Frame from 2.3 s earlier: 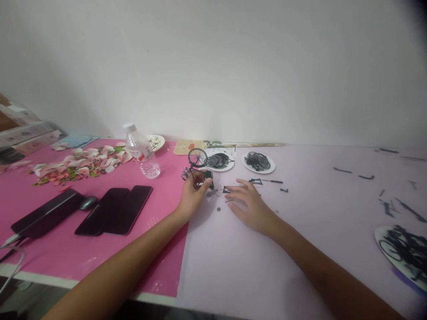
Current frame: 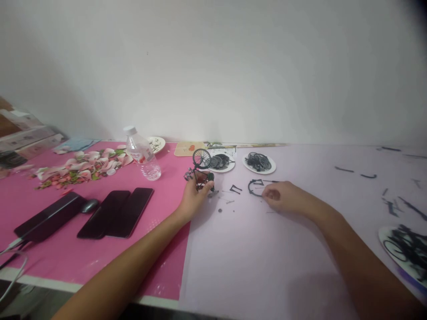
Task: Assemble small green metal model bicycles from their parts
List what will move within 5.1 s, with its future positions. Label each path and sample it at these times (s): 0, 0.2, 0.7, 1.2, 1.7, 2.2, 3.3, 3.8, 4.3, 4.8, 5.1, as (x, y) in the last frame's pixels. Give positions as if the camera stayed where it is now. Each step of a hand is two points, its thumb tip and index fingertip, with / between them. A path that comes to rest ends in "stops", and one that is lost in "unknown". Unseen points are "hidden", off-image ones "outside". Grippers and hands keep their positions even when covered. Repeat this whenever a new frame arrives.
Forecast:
small green model bicycle: (201, 172) (201, 172) (177, 157) (179, 161) (192, 166) (200, 170) (192, 165) (184, 164) (187, 165) stops
curved dark model fender: (250, 189) (250, 189) (250, 189) (249, 188) (245, 187) (266, 167) (269, 191) (269, 191) (269, 191) (273, 178) (276, 171)
small black screwdriver: (274, 181) (274, 181) (274, 181) (274, 181) (274, 181) (274, 181) (274, 181) (278, 186) (279, 191) stops
left hand: (213, 181)/(209, 177) (213, 181)/(209, 177) (193, 163)/(189, 162) (194, 165)/(190, 165) (204, 175)/(202, 172) (211, 181)/(209, 175) (204, 174)/(201, 171) (196, 169)/(193, 168) (201, 172)/(196, 170) stops
right hand: (267, 201)/(265, 200) (263, 202)/(264, 202) (264, 196)/(264, 198) (253, 192)/(256, 182) (252, 194)/(254, 195) (273, 171)/(267, 171) (276, 183)/(272, 184) (283, 189)/(280, 187) (287, 179)/(284, 180) (268, 186)/(270, 187) (281, 173)/(280, 175)

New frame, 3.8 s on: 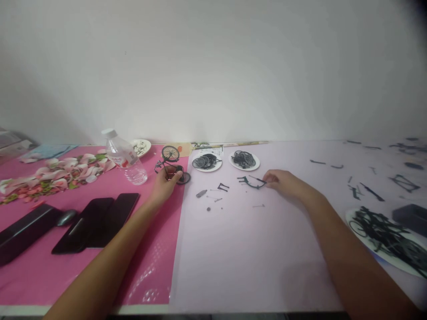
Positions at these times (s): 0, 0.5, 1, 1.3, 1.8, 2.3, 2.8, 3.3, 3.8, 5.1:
small green model bicycle: (170, 165) (174, 166) (175, 166) (176, 166) (176, 165) (182, 165) (187, 169) (187, 169) (189, 169) (195, 174)
curved dark model fender: (254, 187) (254, 187) (257, 175) (259, 167) (261, 176) (260, 180) stops
left hand: (183, 170)/(180, 169) (188, 172)/(184, 171) (188, 173)/(184, 172) (188, 173)/(184, 172) (188, 173)/(184, 170) (193, 177)/(190, 174) (196, 180)/(193, 175) (197, 181)/(194, 175) (198, 182)/(195, 174) (203, 185)/(201, 178)
right hand: (266, 184)/(264, 181) (270, 174)/(267, 175) (253, 181)/(254, 182) (263, 168)/(262, 170) (269, 175)/(265, 178) (265, 173)/(264, 177) (245, 191)/(247, 192) (246, 188)/(247, 192) (245, 188)/(247, 191) (247, 180)/(248, 181)

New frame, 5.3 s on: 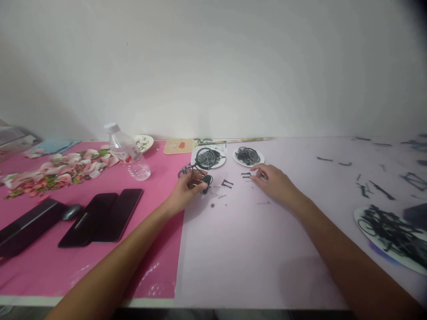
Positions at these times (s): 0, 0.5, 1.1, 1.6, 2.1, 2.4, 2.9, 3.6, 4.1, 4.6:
small green model bicycle: (201, 171) (197, 169) (198, 169) (199, 172) (195, 171) (195, 170) (195, 169) (194, 168) (204, 177) (211, 184)
left hand: (207, 183)/(206, 177) (207, 180)/(205, 173) (207, 181)/(205, 173) (209, 180)/(205, 176) (206, 178)/(202, 172) (205, 179)/(200, 173) (208, 180)/(201, 175) (203, 175)/(198, 180) (213, 185)/(211, 178) (223, 198)/(220, 180)
right hand: (252, 177)/(251, 173) (253, 176)/(252, 177) (258, 170)/(258, 173) (254, 172)/(254, 174) (263, 166)/(263, 168) (266, 164)/(266, 167) (264, 166)/(264, 169) (256, 170)/(257, 172) (229, 192)/(227, 176) (223, 202)/(219, 180)

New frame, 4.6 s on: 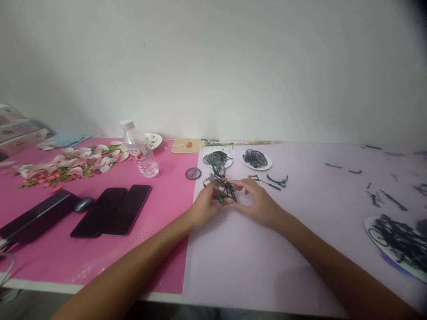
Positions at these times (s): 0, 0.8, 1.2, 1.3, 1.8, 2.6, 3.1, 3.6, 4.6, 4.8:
small green model bicycle: (220, 184) (221, 187) (219, 185) (221, 185) (227, 189) (226, 188) (225, 186) (222, 184) (217, 182) (215, 178)
left hand: (232, 199)/(229, 181) (231, 202)/(230, 193) (234, 201)/(230, 185) (235, 203)/(231, 189) (232, 206)/(238, 197) (232, 203)/(236, 184) (232, 203)/(233, 196) (234, 200)/(230, 184) (229, 192)/(222, 180) (226, 189)/(220, 178)
right hand: (231, 203)/(228, 181) (230, 202)/(228, 183) (236, 194)/(233, 179) (240, 187)/(236, 177) (237, 190)/(234, 183) (236, 190)/(236, 186) (237, 192)/(236, 187) (237, 192)/(232, 185) (257, 178)/(253, 178) (266, 176)/(264, 178)

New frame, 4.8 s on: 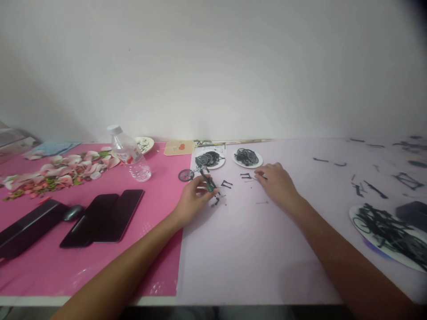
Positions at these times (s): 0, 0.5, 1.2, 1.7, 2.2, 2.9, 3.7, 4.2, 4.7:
small green model bicycle: (206, 178) (196, 170) (204, 177) (207, 181) (206, 179) stops
curved dark model fender: (265, 177) (265, 177) (265, 177) (265, 177) (265, 177) (265, 177) (252, 164) (218, 190) (218, 190)
small black screwdriver: hidden (258, 180) (256, 177) (246, 182) (242, 185) (241, 193) stops
left hand: (218, 189)/(211, 178) (210, 180)/(203, 171) (216, 187)/(210, 178) (221, 192)/(216, 183) (218, 189)/(213, 180) (217, 189)/(211, 180) (218, 189)/(212, 181) (220, 190)/(215, 183) (218, 187)/(211, 180)
right hand: (256, 174)/(255, 175) (259, 179)/(260, 183) (245, 172)/(245, 173) (241, 175)/(242, 187) (235, 185)/(235, 188) (272, 174)/(264, 172) (260, 168)/(256, 168) (245, 177)/(240, 179) (262, 172)/(257, 170)

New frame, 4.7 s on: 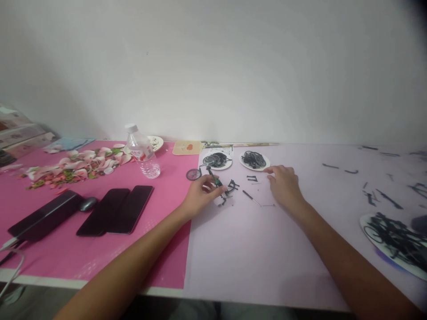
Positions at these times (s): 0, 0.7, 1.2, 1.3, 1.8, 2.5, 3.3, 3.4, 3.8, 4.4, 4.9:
small green model bicycle: (213, 179) (202, 167) (202, 169) (202, 168) (199, 167) (203, 173) stops
left hand: (226, 187)/(220, 181) (215, 175)/(208, 169) (213, 177)/(209, 175) (212, 176)/(209, 174) (210, 175)/(206, 174) (215, 182)/(208, 180) (215, 184)/(209, 182) (215, 184)/(209, 182) (215, 185)/(210, 181) (213, 180)/(209, 176) (212, 178)/(207, 176)
right hand: (270, 175)/(264, 173) (249, 179)/(246, 180) (213, 193)/(207, 193) (211, 191)/(206, 191) (222, 185)/(214, 180) (221, 183)/(216, 181) (220, 184)/(215, 182) (219, 185)/(214, 183) (219, 187)/(216, 182) (227, 178)/(227, 175) (231, 189)/(231, 188)

